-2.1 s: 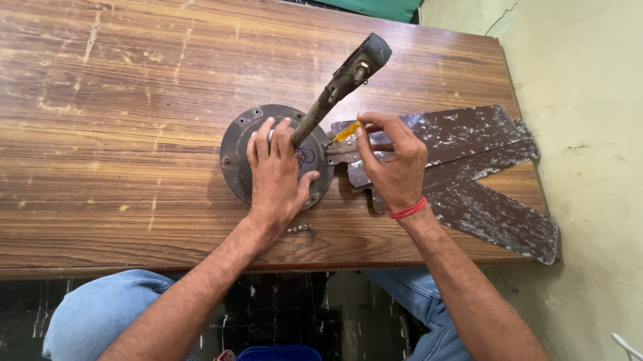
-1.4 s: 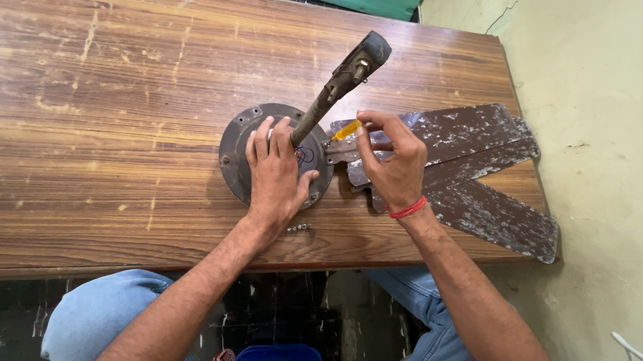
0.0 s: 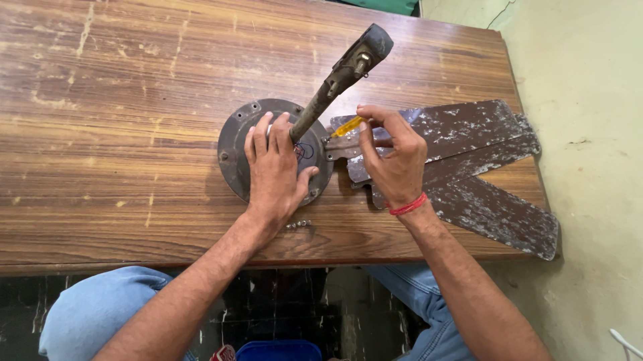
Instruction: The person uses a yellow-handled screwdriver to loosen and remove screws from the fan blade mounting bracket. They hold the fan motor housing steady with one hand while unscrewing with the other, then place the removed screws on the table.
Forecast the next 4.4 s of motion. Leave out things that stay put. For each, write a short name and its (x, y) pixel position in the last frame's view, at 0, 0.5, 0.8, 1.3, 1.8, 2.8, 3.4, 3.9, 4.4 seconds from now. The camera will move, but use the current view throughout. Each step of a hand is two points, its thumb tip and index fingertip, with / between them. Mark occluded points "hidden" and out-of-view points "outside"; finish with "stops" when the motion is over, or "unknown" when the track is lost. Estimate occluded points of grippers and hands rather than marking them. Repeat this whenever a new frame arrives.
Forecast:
yellow-handled screwdriver: (348, 126) (345, 130) (344, 130) (347, 132) (350, 130) (347, 146) (346, 145) (347, 184) hidden
right hand: (363, 123)/(358, 109) (356, 124)/(354, 114) (356, 125)/(353, 114) (359, 128)/(350, 116) (360, 119)/(362, 107) (326, 148)/(327, 136) (328, 144)/(326, 133) (335, 199)/(333, 192) (321, 224)/(321, 216)

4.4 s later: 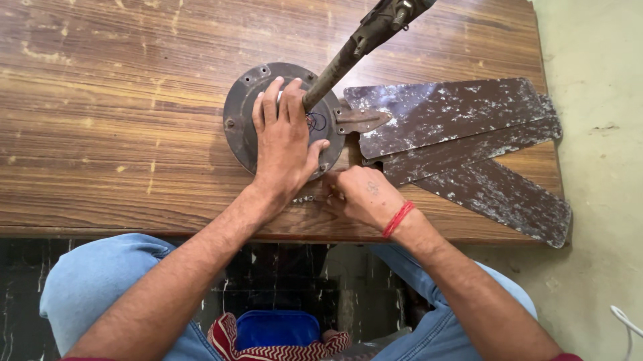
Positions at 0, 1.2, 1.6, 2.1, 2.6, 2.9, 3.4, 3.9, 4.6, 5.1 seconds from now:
yellow-handled screwdriver: hidden hidden (352, 181) (373, 139) (373, 138) (377, 135) (388, 127) (353, 169) (359, 179) (359, 179)
worn brown fan blade with bracket: (449, 110) (449, 110) (449, 110) (449, 110) (454, 109) (455, 109) (459, 106) (458, 106) (473, 100) (473, 100)
left hand: (325, 143)/(304, 90) (326, 143)/(304, 91) (327, 144)/(305, 92) (326, 142)/(304, 89) (326, 143)/(305, 89) (325, 142)/(305, 90) (316, 134)/(300, 87) (317, 133)/(302, 86) (329, 132)/(312, 76) (342, 87)/(322, 41)
right hand: (329, 201)/(329, 192) (324, 201)/(326, 188) (339, 183)/(341, 180) (355, 140)/(354, 104) (362, 137)/(355, 104) (365, 132)/(360, 106) (374, 125)/(376, 110) (345, 164)/(348, 138) (347, 122)/(353, 101) (381, 41)/(372, 10)

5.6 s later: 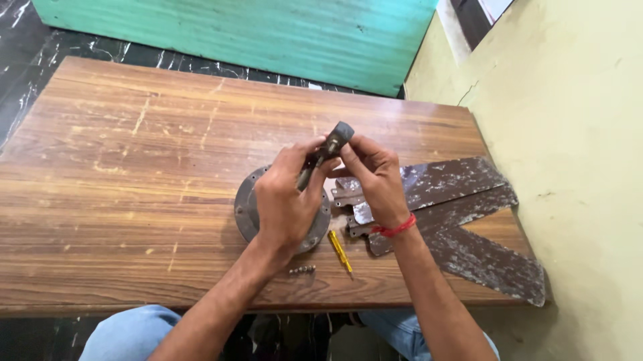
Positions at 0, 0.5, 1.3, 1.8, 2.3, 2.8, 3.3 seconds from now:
left hand: (329, 161)/(318, 139) (334, 168)/(321, 151) stops

